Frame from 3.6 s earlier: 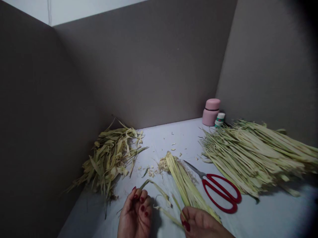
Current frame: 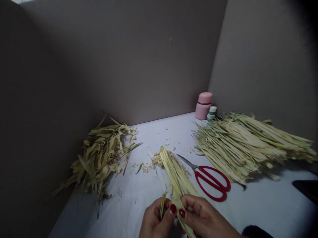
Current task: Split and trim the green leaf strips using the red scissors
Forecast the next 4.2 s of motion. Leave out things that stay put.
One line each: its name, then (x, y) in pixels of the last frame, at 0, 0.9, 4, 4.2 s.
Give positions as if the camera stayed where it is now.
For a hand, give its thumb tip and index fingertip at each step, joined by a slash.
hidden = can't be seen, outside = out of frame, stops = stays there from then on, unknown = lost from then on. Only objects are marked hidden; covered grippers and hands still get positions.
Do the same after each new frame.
pale green leaf strip: (181, 213) (178, 215) (169, 220) (180, 222)
small bunch of thin leaf trimmings: (162, 206) (164, 206) (157, 205) (152, 202)
left hand: (176, 205)/(175, 214) (180, 213)/(184, 217) (168, 202)/(166, 211) unknown
right hand: (178, 209)/(185, 218) (179, 214)/(182, 221) (183, 215)/(177, 213) (180, 198)/(178, 212)

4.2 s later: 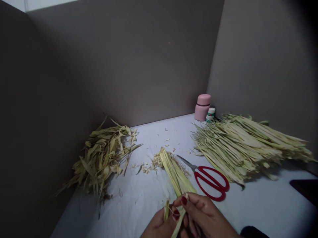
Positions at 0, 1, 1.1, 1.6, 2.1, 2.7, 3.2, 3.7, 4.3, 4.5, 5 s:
pale green leaf strip: (179, 220) (165, 225) (158, 215) (178, 220) (180, 220) (178, 219) (180, 217) (183, 217) (180, 217) stops
small bunch of thin leaf trimmings: (151, 201) (134, 191) (124, 186) (156, 200) (161, 205) (159, 203) (163, 206) (165, 209) (162, 204) (160, 204) (155, 200)
right hand: (179, 197)/(177, 211) (173, 220)/outside (178, 205)/(180, 225) (178, 218)/(183, 225) (175, 214)/(178, 230) (176, 215)/(180, 218) (176, 203)/(178, 211) (177, 202)/(181, 210) (175, 207)/(182, 213) (175, 207)/(181, 213) (183, 190)/(182, 194)

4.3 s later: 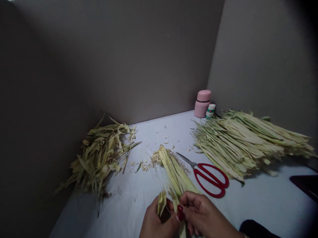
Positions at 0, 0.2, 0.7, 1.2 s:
small bunch of thin leaf trimmings: (161, 202) (160, 202) (154, 198) (148, 199)
left hand: (180, 208)/(172, 211) (176, 204)/(173, 210) (169, 199)/(169, 202) (166, 196)/(164, 204)
right hand: (175, 205)/(182, 211) (175, 205)/(181, 210) (183, 188)/(182, 192) (179, 205)/(178, 207)

